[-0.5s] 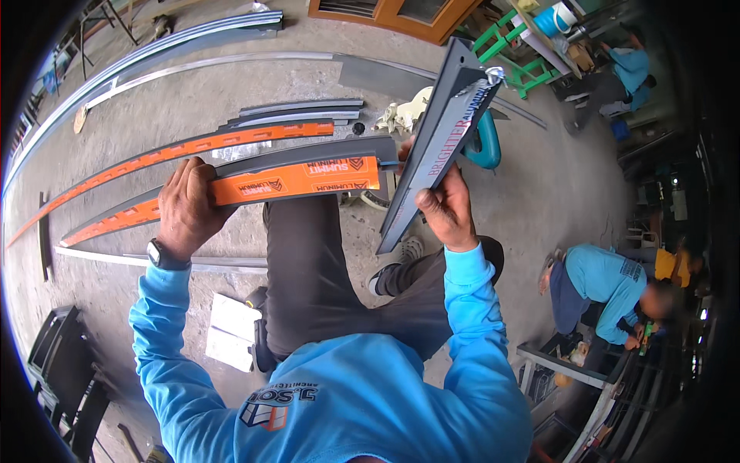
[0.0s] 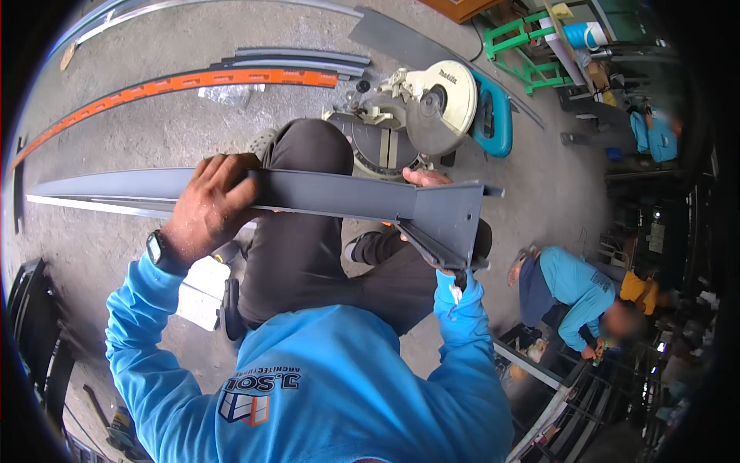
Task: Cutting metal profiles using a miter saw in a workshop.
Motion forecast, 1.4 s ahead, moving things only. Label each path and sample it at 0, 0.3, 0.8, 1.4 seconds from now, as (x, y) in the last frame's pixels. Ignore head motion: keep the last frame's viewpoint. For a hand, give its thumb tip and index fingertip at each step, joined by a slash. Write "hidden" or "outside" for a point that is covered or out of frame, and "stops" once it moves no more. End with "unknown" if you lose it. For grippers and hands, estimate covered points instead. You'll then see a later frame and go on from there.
long gray metal profile with orange film: (261, 189) (264, 206) stops
short gray metal profile with white label film: (447, 225) (438, 278) (450, 263) (431, 262)
left hand: (254, 211)/(258, 182) (242, 222)/(269, 174) stops
right hand: (405, 220)/(417, 177) (402, 228)/(413, 195) (394, 233)/(413, 190) (391, 227)/(407, 188)

